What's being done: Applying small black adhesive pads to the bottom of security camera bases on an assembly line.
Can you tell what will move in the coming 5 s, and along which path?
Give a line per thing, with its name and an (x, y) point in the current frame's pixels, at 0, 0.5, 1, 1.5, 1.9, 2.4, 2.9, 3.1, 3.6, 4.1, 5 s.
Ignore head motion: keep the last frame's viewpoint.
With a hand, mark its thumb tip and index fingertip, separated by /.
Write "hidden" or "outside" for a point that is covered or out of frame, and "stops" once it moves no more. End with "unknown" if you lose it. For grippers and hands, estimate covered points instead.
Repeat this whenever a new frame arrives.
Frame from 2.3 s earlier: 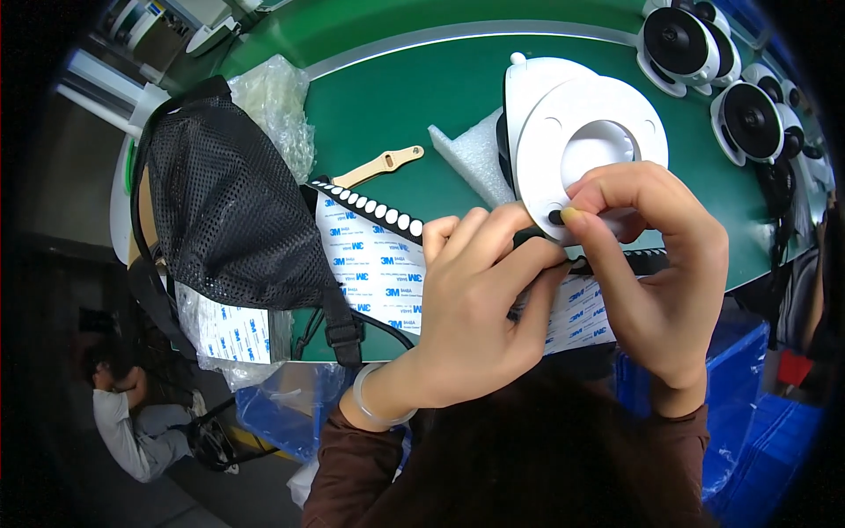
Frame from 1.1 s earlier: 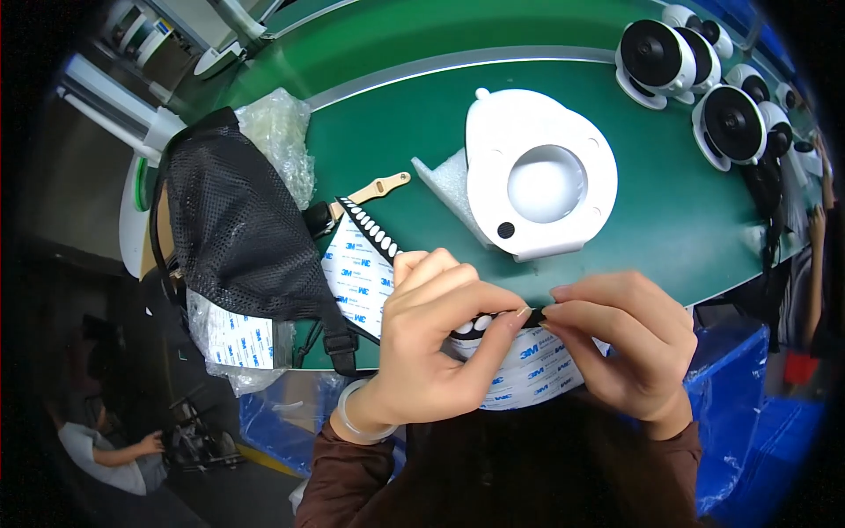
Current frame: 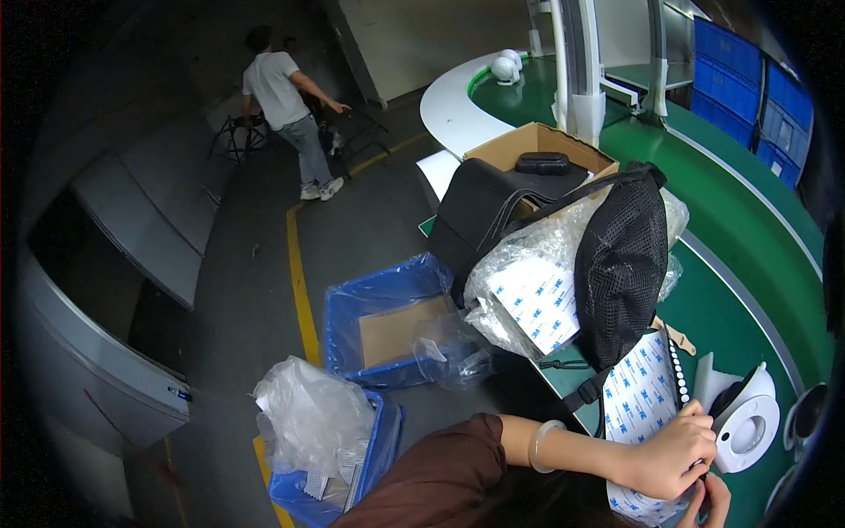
3M adhesive pad sheet: (643, 416) (643, 415) (640, 419) (635, 391) (650, 406) (654, 401) (652, 403) (653, 402) (655, 402) stops
left hand: (697, 469)/(691, 468) (695, 472)/(690, 469) (693, 473)/(688, 470) (678, 465)/(678, 462) stops
right hand: (702, 479)/(711, 473) (698, 482)/(707, 476) (698, 481)/(705, 476) (682, 496)/(691, 494) (733, 475)/(734, 476) (729, 470)/(730, 472) (732, 471)/(732, 473) (731, 471)/(732, 474) (731, 469)/(734, 472) (726, 474)/(736, 472) (733, 472)/(734, 471)

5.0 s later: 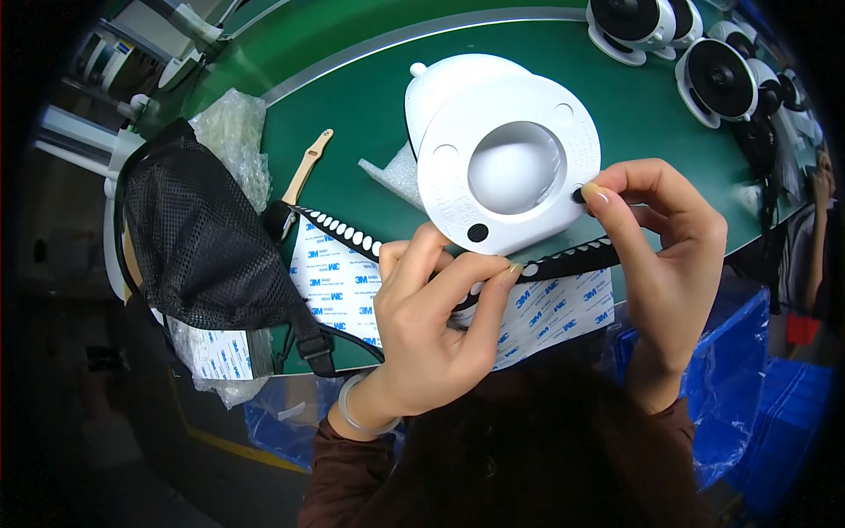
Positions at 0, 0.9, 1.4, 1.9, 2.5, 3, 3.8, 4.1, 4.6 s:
3M adhesive pad sheet: (359, 284) (356, 285) (357, 285) (353, 286) (350, 286) (491, 356) (490, 362) stops

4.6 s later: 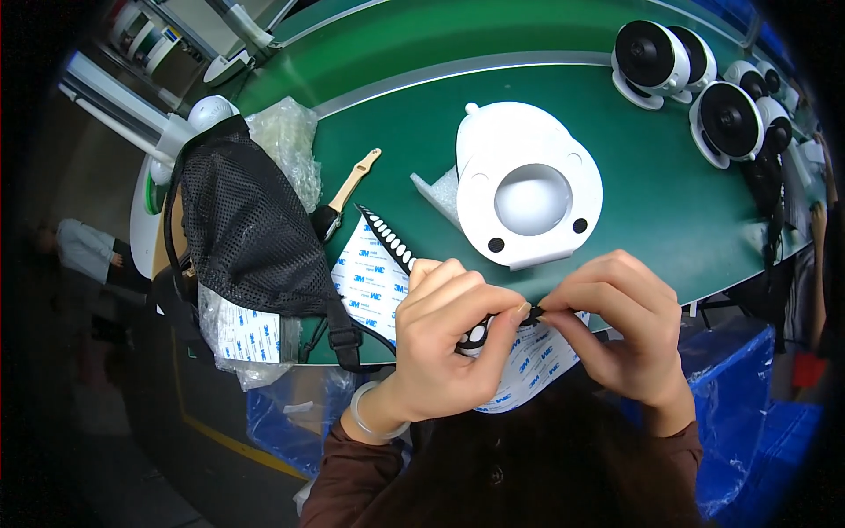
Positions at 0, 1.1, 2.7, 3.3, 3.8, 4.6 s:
3M adhesive pad sheet: (508, 359) (518, 320) (476, 356) (501, 367) (501, 364) (388, 276)
small black adhesive pad: (536, 312) (587, 170) stops
small black adhesive pad: hidden hidden hidden (537, 312) (534, 308) (530, 197)
left hand: (510, 310)/(512, 309) (515, 279)/(514, 272) (471, 319)/(473, 309) (512, 317)/(517, 317) (510, 310)/(512, 313) (515, 279)/(512, 270)
right hand: (555, 316)/(561, 305) (601, 165)/(604, 162) (556, 311)/(551, 287) (561, 316)/(561, 305) (555, 316)/(560, 298) (569, 200)/(571, 188)

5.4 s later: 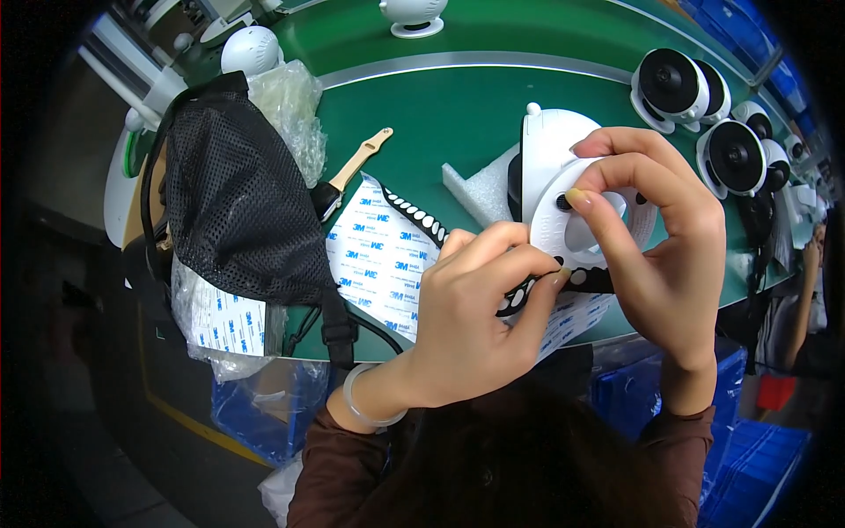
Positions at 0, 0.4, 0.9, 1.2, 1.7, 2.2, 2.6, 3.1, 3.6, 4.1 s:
white security camera with round base: (570, 182) (569, 182) (569, 180) (572, 98) (405, 12) (478, 21) stops
white security camera with round base: (251, 51) (251, 51) (251, 51) (251, 51) (251, 51) (251, 51) (251, 51) outside (626, 154) (584, 199)
3M adhesive pad sheet: (396, 264) (395, 267) (394, 263) (403, 266) (388, 268) (389, 273) (396, 266) (405, 229) (462, 289) (483, 314)
left hand: (538, 279)/(544, 270) (538, 281)/(545, 271) (538, 279)/(543, 270) (492, 314)/(494, 299) (489, 353)/(501, 339) (494, 367)/(506, 346) (491, 366)/(506, 346) (418, 329)/(423, 313) (511, 303)/(523, 293) (507, 291)/(509, 284)
right hand: (589, 200)/(594, 188) (586, 202)/(592, 191) (572, 204)/(574, 176) (570, 16)/(567, 34) (433, 25)/(433, 24) (494, 30)/(485, 27) outside (354, 33)/outside (583, 78)/(574, 99) (620, 119)/(637, 140)

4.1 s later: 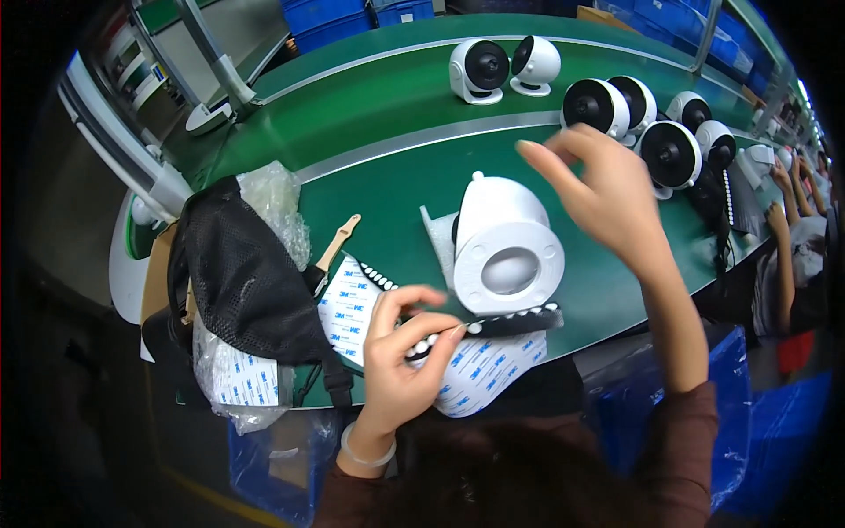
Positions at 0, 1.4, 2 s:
3M adhesive pad sheet: (442, 350) (462, 370) (452, 362)
left hand: (459, 330)/(459, 323) (492, 351)/(493, 350) (474, 345)/(478, 337)
right hand: (518, 176)/(549, 183) (529, 350)/(533, 339) (525, 344)/(528, 331)

